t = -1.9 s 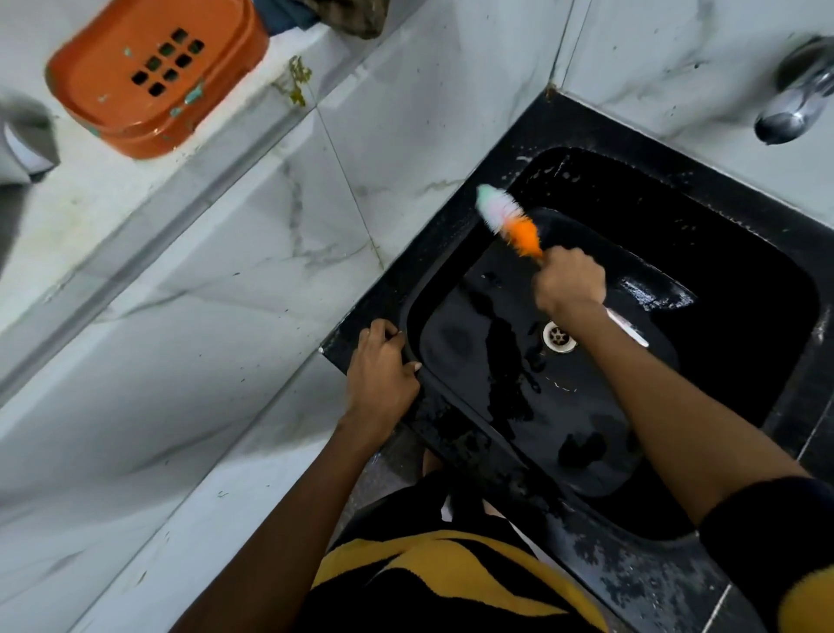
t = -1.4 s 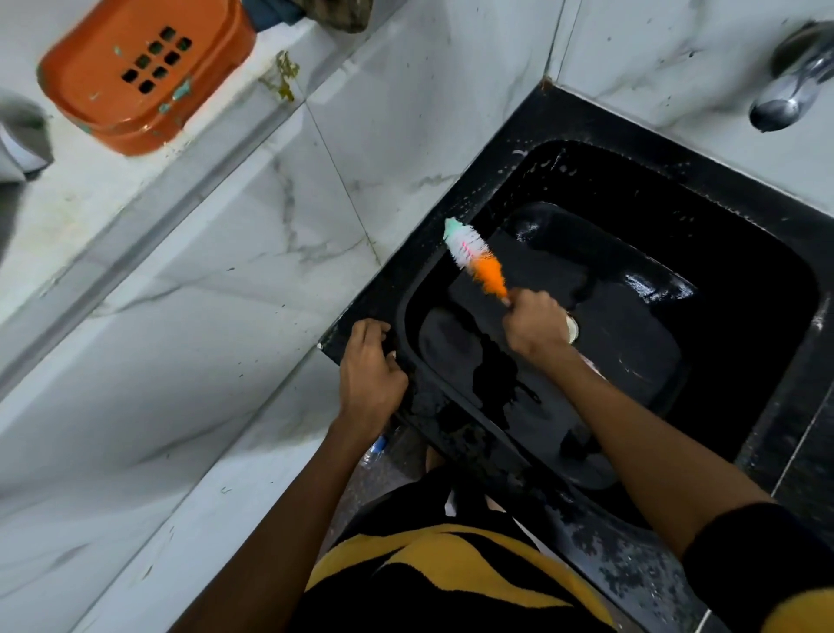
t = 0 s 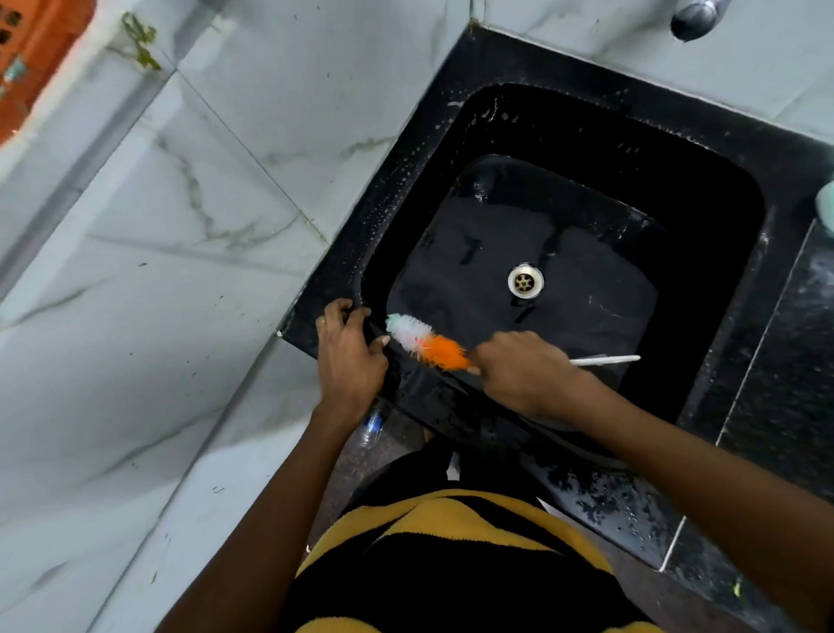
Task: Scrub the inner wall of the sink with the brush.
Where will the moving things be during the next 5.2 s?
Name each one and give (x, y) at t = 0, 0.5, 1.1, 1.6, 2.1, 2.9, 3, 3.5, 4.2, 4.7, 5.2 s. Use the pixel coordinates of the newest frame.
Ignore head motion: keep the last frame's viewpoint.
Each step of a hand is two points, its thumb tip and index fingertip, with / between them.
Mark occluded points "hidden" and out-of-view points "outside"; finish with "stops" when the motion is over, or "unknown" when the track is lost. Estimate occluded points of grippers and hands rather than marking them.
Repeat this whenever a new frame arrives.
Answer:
orange and white bottle brush: (457, 360) (430, 338) (508, 388) (449, 350) (548, 407) (573, 428) (522, 402) (473, 370) (438, 174) (453, 148) (479, 118)
left hand: (384, 337)/(365, 311) (383, 339)/(368, 314) (374, 346)/(365, 310) (360, 355)/(358, 308) (387, 356)/(383, 324) (424, 357)/(422, 360) (426, 358)/(423, 362) (404, 337)/(404, 317) (368, 296)/(369, 253) (359, 288)/(374, 244) (380, 257)/(389, 222)
right hand: (483, 368)/(493, 375) (459, 349)/(465, 353) (538, 402)/(533, 402) (473, 359)/(475, 365) (577, 427)/(581, 431) (590, 425)/(589, 423) (544, 404)/(541, 402) (487, 379)/(487, 375) (444, 188)/(445, 183) (454, 167)/(460, 163) (469, 130)/(473, 135)

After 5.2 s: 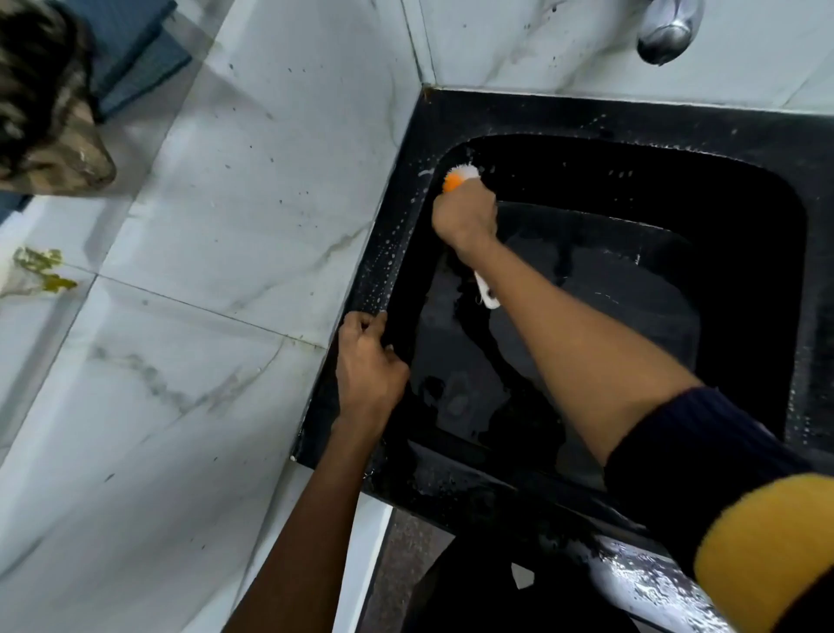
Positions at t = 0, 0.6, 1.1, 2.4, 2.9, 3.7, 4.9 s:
orange and white bottle brush: (453, 185) (460, 194) (539, 178) (718, 212) (738, 198) (726, 383) (687, 457)
left hand: (382, 353)/(383, 313) (392, 294)/(396, 258) (395, 295)/(399, 260) (475, 345)/(470, 306) (606, 507)/(615, 482) (596, 499)/(604, 468) (570, 486)/(573, 473)
right hand: (446, 201)/(451, 203) (457, 208)/(458, 211) (544, 166)/(549, 174) (756, 201)/(767, 200) (774, 178)/(779, 173) (726, 362)/(733, 354) (699, 461)/(711, 446)

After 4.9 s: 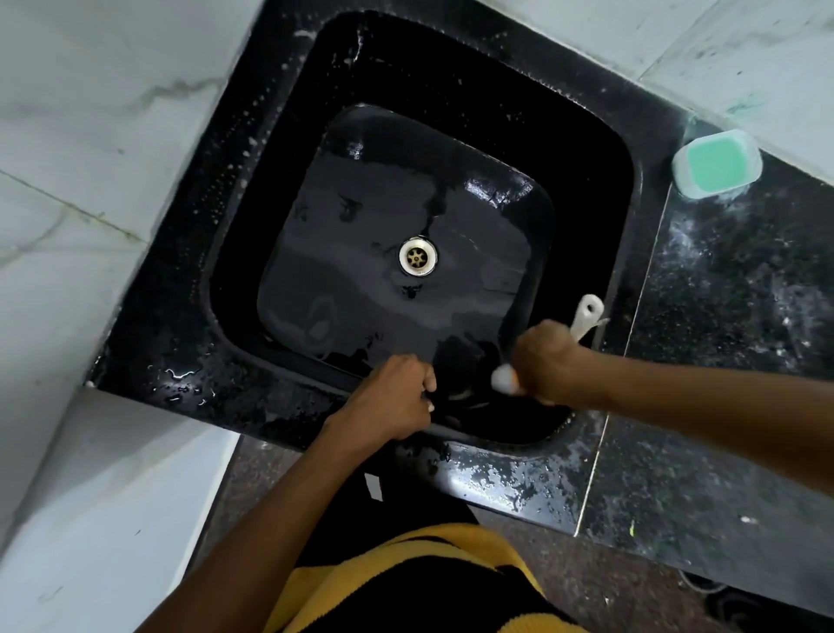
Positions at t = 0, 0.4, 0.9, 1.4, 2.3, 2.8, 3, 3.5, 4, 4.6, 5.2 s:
orange and white bottle brush: (524, 373) (553, 255) (385, 385) (418, 383) (312, 341) (299, 194) (330, 114) (337, 94) (347, 87) (339, 87) (287, 305)
left hand: (428, 403)/(431, 391) (427, 405)/(429, 390) (314, 371)/(323, 355) (257, 357)/(274, 335) (271, 347)/(274, 304) (263, 351)/(268, 298) (267, 358)/(279, 309) (263, 360)/(286, 323) (264, 361)/(285, 323) (269, 358)/(290, 320) (259, 375)/(291, 350)
right hand: (532, 376)/(541, 365) (532, 282)/(547, 298) (386, 379)/(389, 368) (405, 390)/(404, 392) (339, 357)/(348, 363) (316, 176)/(319, 172) (350, 127)/(349, 119) (359, 104)/(357, 99) (359, 104)/(365, 100) (364, 90)/(365, 92) (312, 313)/(316, 305)

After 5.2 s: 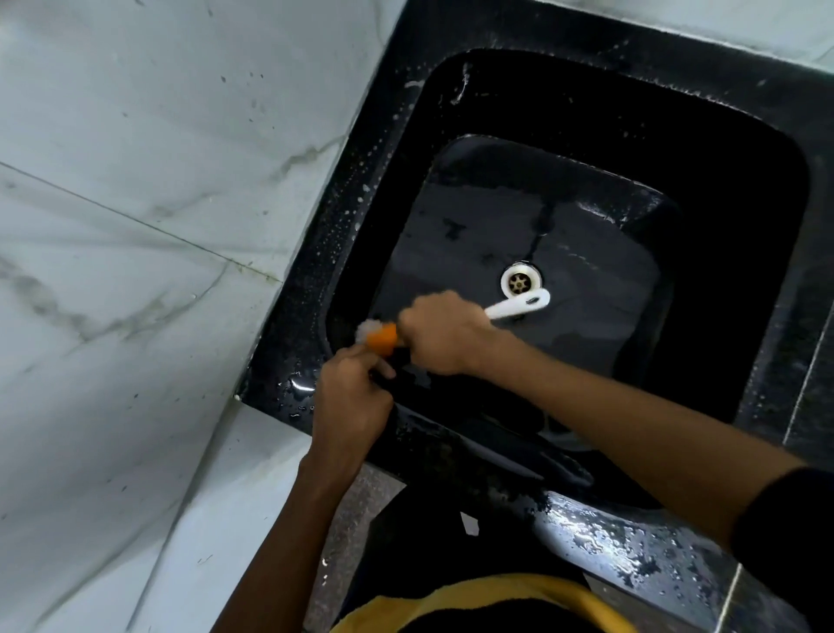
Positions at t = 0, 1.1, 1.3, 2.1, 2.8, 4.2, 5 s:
orange and white bottle brush: (390, 337) (592, 457) (467, 407) (456, 239) (479, 191) (407, 269) (493, 204)
left hand: (364, 401)/(392, 379) (388, 383)/(408, 373) (385, 380)/(397, 354) (390, 371)/(394, 347) (393, 371)/(397, 349) (394, 370)/(395, 342) (399, 327)/(388, 271)
right hand: (412, 346)/(416, 337) (607, 463)/(572, 442) (495, 428)/(493, 424) (472, 232)/(479, 230) (500, 185)/(510, 179) (420, 246)/(419, 242) (512, 219)/(516, 223)

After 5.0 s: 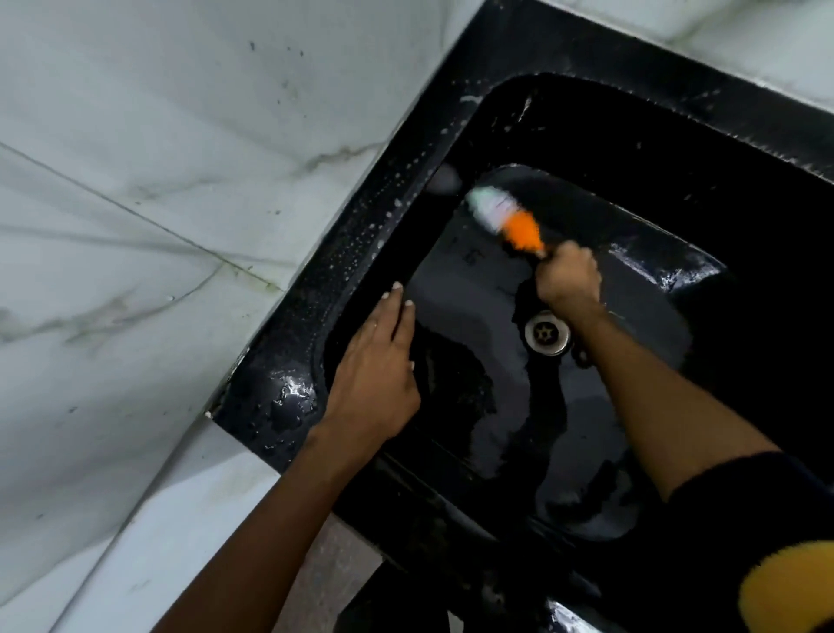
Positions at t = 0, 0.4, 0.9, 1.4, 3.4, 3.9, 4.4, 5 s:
orange and white bottle brush: (532, 243) (466, 241) (630, 225) (611, 221) hidden hidden (711, 379) (711, 417)
left hand: (406, 363)/(405, 298) (402, 332)/(413, 260) (409, 333)/(413, 265) (409, 345)/(408, 275) (416, 353)/(415, 281) (419, 354)/(418, 282) (421, 357)/(422, 286) (424, 361)/(427, 290)
right hand: (550, 262)/(553, 267) (461, 262)/(465, 263) (638, 251)/(649, 250) (626, 238)/(644, 237) unknown

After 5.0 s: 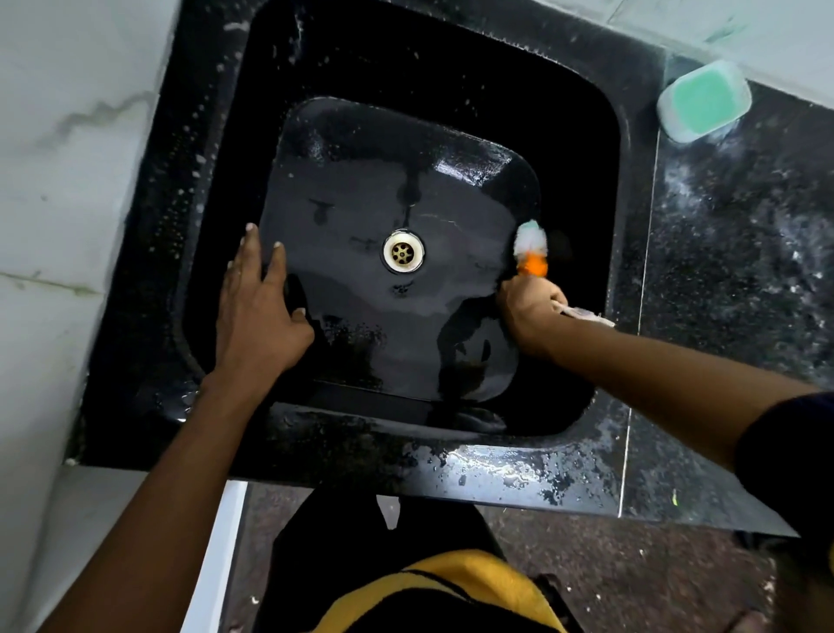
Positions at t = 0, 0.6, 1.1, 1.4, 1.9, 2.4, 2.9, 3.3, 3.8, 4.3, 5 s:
orange and white bottle brush: (534, 270) (495, 385) (338, 369) (365, 216) (386, 169) (365, 239) (373, 336) (382, 330) (419, 210) (349, 191) (472, 228)
left hand: (300, 312)/(274, 244) (299, 312)/(270, 244) (290, 303)/(262, 247) (279, 312)/(253, 270) (283, 319)/(260, 292) (305, 331)/(280, 279) (310, 332)/(285, 279) (316, 335)/(291, 278) (310, 334)/(287, 277) (307, 332)/(284, 275) (315, 329)/(296, 277)
right hand: (546, 331)/(534, 324) (473, 399)/(482, 405) (364, 369)/(367, 371) (391, 232)/(389, 233) (412, 187)/(411, 191) (391, 254)/(396, 257) (395, 339)/(398, 337) (400, 338)/(408, 333) (438, 237)/(442, 241) (375, 210)/(379, 217) (489, 253)/(496, 257)

